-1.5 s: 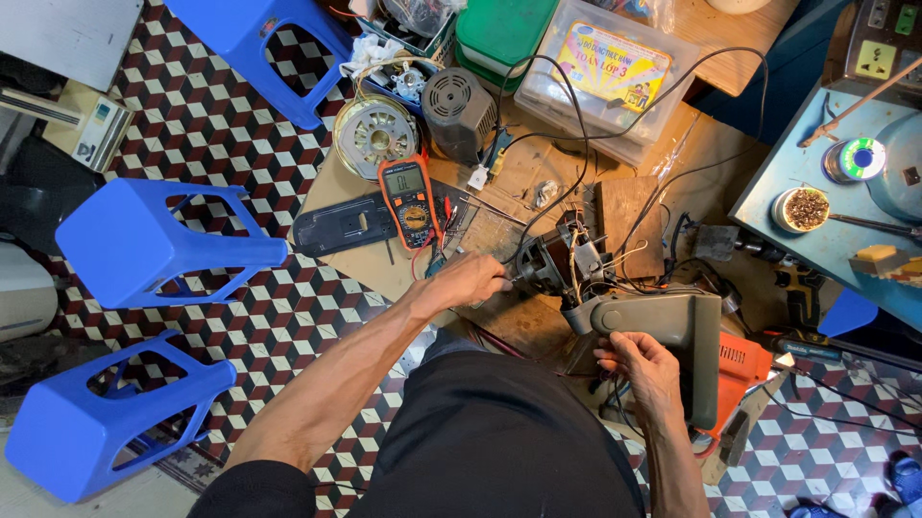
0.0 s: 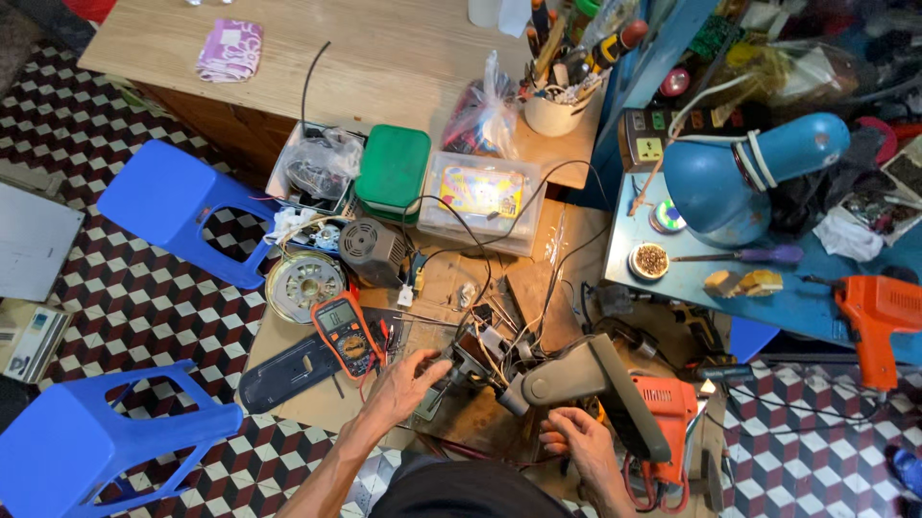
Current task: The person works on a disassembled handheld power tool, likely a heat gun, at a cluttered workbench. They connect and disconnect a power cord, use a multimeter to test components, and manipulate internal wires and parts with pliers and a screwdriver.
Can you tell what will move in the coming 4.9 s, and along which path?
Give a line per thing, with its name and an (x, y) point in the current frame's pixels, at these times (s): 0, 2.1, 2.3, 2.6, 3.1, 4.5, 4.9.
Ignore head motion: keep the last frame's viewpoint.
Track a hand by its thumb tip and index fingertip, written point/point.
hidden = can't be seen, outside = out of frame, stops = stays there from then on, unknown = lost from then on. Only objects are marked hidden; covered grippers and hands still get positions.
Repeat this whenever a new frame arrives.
power plug with black cord: hidden (620, 122) (627, 118) (636, 127) (639, 135) hidden hidden
small off-white remote control: hidden hidden hidden hidden hidden (450, 445) outside
left hand: (445, 363)/(435, 352) (630, 121)/(622, 117) (641, 129)/(624, 125) (651, 144)/(631, 121) (648, 155)/(632, 133) (448, 476)/(441, 427) outside/(531, 485)

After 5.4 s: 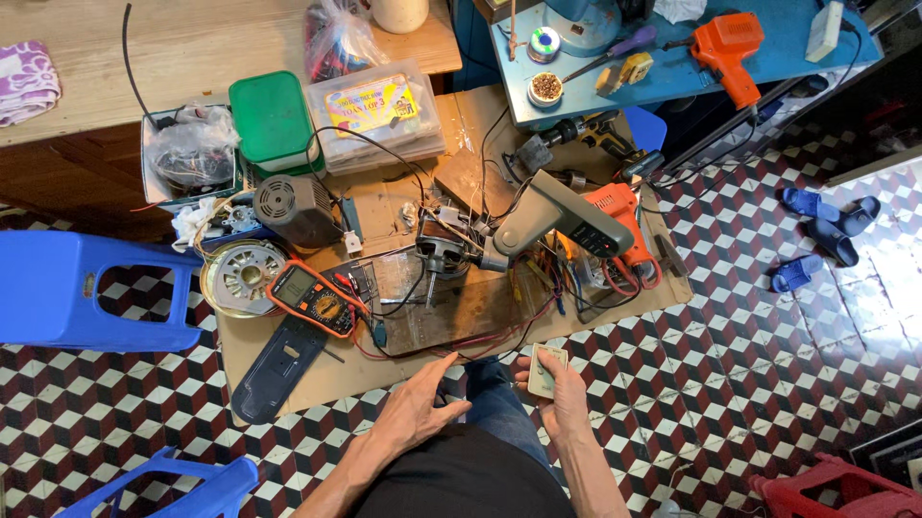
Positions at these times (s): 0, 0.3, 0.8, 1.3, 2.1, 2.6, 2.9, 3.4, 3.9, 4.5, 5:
fan motor with grey-green mounting arm and base: (516, 230) (516, 230) (516, 230) (516, 230) (516, 230) (516, 230) (516, 230) (516, 230) (492, 238) (493, 250) (504, 246)
small off-white remote control: (546, 371) (536, 364) (515, 378) (512, 376) (515, 351) (536, 272) (523, 248) (528, 265) (511, 291) (454, 286) (454, 286)
left hand: (465, 411)/(451, 354) (464, 417)/(457, 367) (449, 425)/(443, 383) (452, 418)/(448, 376) (409, 297)/(407, 292) (416, 249)/(409, 244) (407, 243)/(402, 249) (410, 250)/(407, 265) (442, 274)/(387, 242) (440, 268)/(399, 254) (443, 272)/(393, 241)
right hand: (546, 353)/(536, 353) (535, 346)/(524, 348) (519, 357)/(509, 360) (520, 354)/(507, 356) (528, 334)/(519, 339) (527, 280)/(520, 285) (506, 268)/(497, 276) (512, 290)/(508, 301) (502, 321)/(504, 326) (502, 286)/(498, 281) (513, 261)/(502, 256)

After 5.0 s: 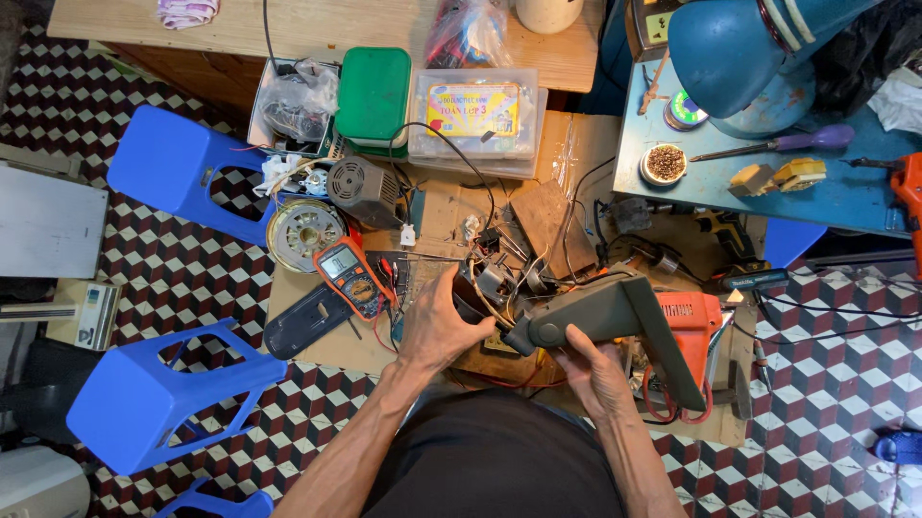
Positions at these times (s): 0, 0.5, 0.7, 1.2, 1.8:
fan motor with grey-green mounting arm and base: (562, 325) (555, 326) (550, 329) (542, 316) (538, 318)
left hand: (491, 318)/(456, 264) (482, 321)/(443, 261) (478, 325)/(439, 270) (477, 315)/(432, 276) (434, 277)/(433, 317)

